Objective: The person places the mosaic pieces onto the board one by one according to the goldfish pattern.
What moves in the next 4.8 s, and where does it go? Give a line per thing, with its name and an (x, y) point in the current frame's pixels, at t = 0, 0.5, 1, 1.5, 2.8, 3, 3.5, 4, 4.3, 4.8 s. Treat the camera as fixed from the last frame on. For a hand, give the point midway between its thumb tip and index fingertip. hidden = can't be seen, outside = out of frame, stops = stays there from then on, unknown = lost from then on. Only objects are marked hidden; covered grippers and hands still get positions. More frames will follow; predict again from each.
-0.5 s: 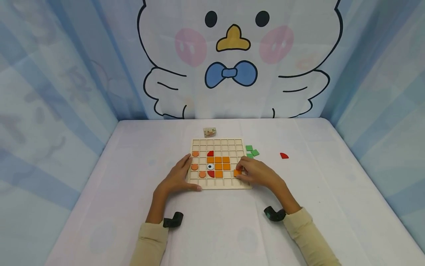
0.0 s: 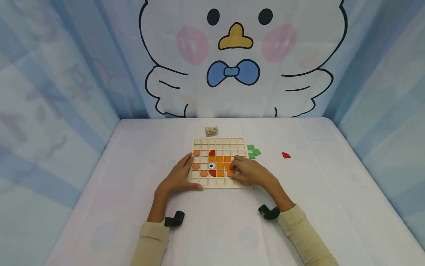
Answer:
green square tile: (252, 156) (252, 156) (252, 156) (252, 156) (252, 157) (252, 157) (252, 157) (253, 156) (249, 154) (241, 149)
right hand: (232, 173) (230, 173) (229, 174) (231, 173) (251, 157) (251, 157) (251, 158) (253, 156) (249, 154) (241, 150)

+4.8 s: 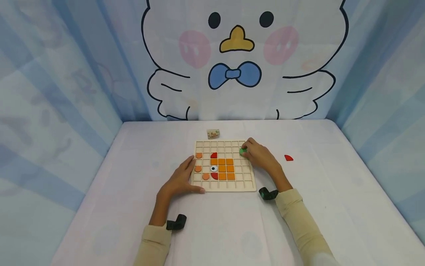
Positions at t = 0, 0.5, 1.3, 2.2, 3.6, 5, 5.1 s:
right hand: (243, 152) (236, 148) (235, 149) (235, 149) (254, 152) (250, 151) (249, 151)

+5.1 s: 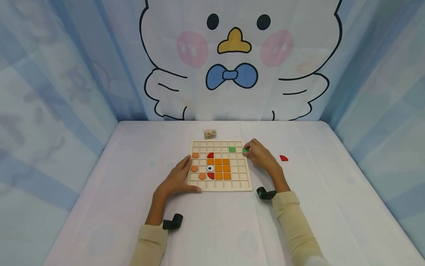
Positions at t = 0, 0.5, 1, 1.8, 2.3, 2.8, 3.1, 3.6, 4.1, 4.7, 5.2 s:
green square tile: (246, 151) (238, 154) (233, 155) stops
green square tile: hidden hidden (259, 154) (259, 154) (259, 154) (259, 154) (259, 154) (258, 155) (257, 155) (247, 153) (240, 155)
right hand: (245, 151) (238, 154) (232, 154) (232, 155) (232, 154) (241, 152) (249, 152) (256, 154) (255, 155) (245, 154) (239, 155)

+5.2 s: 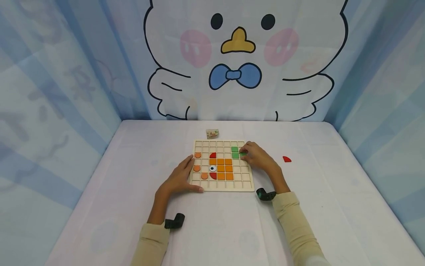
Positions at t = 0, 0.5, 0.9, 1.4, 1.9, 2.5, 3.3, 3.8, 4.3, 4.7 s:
red quarter-circle tile: (287, 159) (287, 159) (287, 159) (286, 158) (286, 158) (283, 161) (281, 160) (280, 161) (273, 164) (269, 165)
right hand: (241, 155) (241, 155) (241, 154) (260, 151) (284, 157) (283, 161) (278, 162) (277, 163) (270, 165) (266, 166)

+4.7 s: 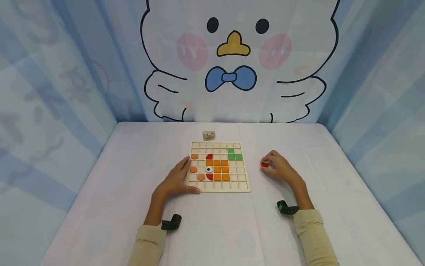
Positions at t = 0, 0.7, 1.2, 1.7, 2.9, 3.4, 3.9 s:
red quarter-circle tile: (264, 165) (251, 168) (240, 171) (234, 175) (234, 175) (234, 175) hidden
right hand: (262, 166) (248, 168) (237, 172) (231, 176) stops

